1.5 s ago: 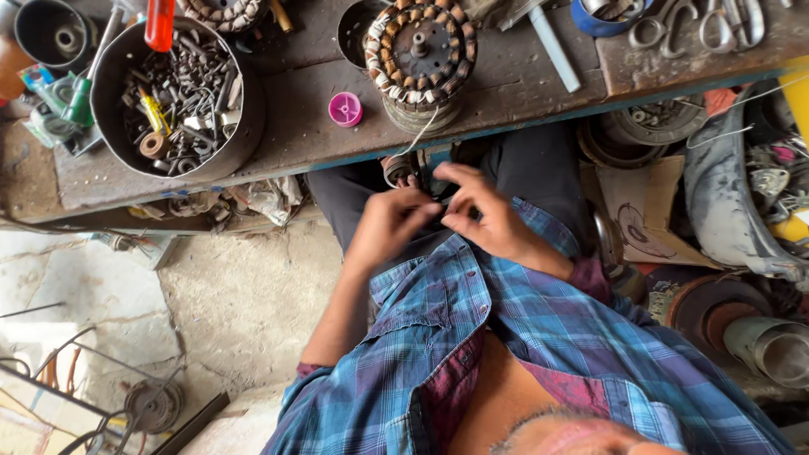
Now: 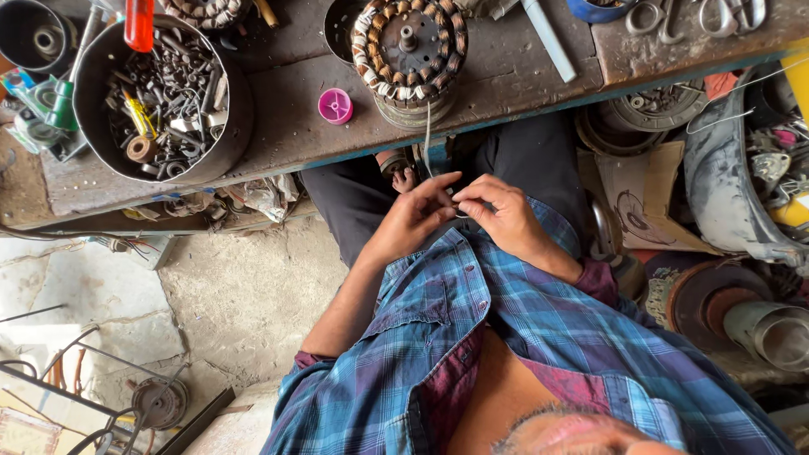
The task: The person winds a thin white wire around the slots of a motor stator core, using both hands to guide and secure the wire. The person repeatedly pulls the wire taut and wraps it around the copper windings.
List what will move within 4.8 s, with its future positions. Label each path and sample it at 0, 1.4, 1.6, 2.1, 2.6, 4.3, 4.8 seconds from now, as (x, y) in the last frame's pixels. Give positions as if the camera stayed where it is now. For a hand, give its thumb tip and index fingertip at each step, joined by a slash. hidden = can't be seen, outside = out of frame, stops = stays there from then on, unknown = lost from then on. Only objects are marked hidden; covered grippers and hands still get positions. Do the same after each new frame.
thin white wire: (429, 162) (457, 193) (452, 195) (439, 231) (500, 188) hidden hidden
copper wire loop needle: hidden (488, 185) (475, 183) (460, 179) (465, 171) hidden hidden
left hand: (450, 212)/(458, 178) (450, 188)/(453, 182) (443, 179)/(442, 180) (436, 171)/(437, 176) (458, 176)/(460, 179) (403, 108)/(352, 88) (405, 106)/(365, 102)
right hand: (465, 205)/(462, 196) (518, 206)/(526, 204) (496, 213)/(503, 209) (473, 191)/(477, 177) (487, 147)/(488, 142) unknown

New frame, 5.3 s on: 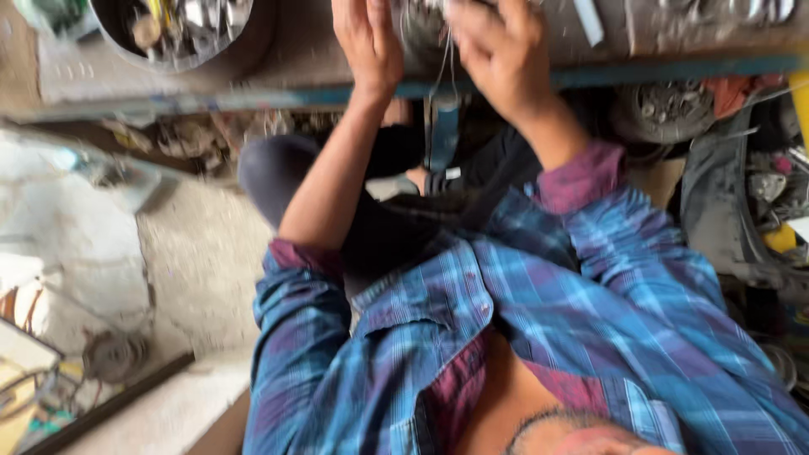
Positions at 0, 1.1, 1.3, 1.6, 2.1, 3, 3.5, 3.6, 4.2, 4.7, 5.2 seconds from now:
thin white wire: hidden (405, 5) outside (418, 3) (400, 77) (457, 53) (497, 72) (497, 79) (515, 81) (520, 97) (507, 40)
left hand: outside outside outside outside outside/(397, 3) outside outside outside outside outside outside

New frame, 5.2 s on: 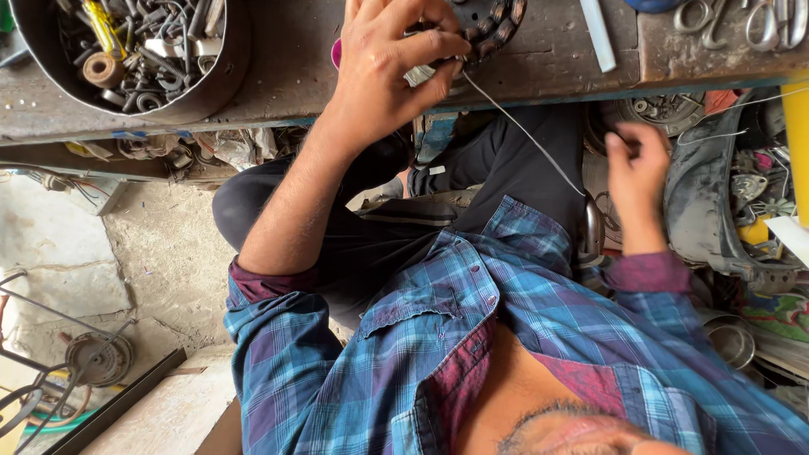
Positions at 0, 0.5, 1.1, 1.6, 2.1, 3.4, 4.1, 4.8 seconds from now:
thin white wire: (525, 131) (466, 115) (473, 111) (480, 115) (508, 105) (469, 113) (462, 71) (469, 91)
left hand: (444, 68)/(458, 54) (445, 68)/(441, 58) (455, 63)/(470, 42) (454, 71)/(459, 54) (479, 102)/(488, 71) (468, 102)/(469, 49) outside (446, 99)/(451, 85)
right hand: (611, 141)/(622, 133) (469, 142)/(458, 125) (483, 143)/(467, 133) (497, 156)/(480, 154) (518, 136)/(506, 121) (492, 166)/(486, 160) (536, 111)/(526, 109) (503, 130)/(497, 125)

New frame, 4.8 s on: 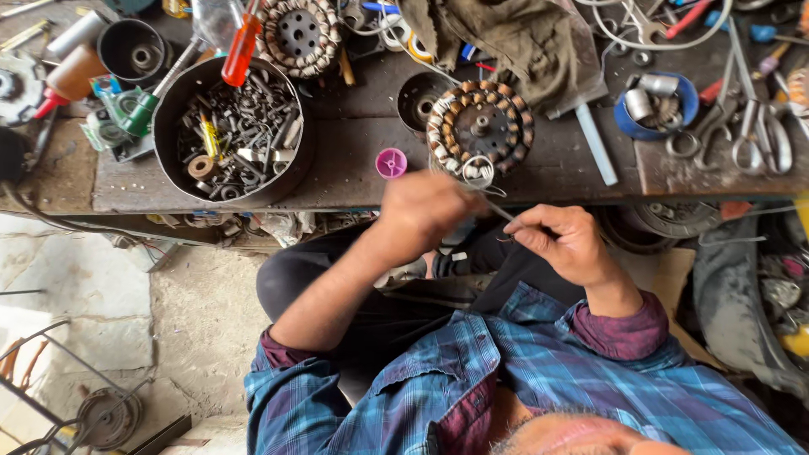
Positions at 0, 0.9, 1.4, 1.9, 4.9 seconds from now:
thin white wire: (490, 202) (420, 197) (436, 221) (451, 204) (442, 206)
left hand: (470, 212)/(475, 204) (350, 124)/(335, 127) (372, 154)/(341, 108) (395, 155)/(356, 119) (420, 162)/(396, 142)
right hand: (520, 233)/(515, 227) (519, 226)/(518, 218) (572, 198)/(576, 198) (494, 156)/(501, 153) (500, 185)/(513, 170)

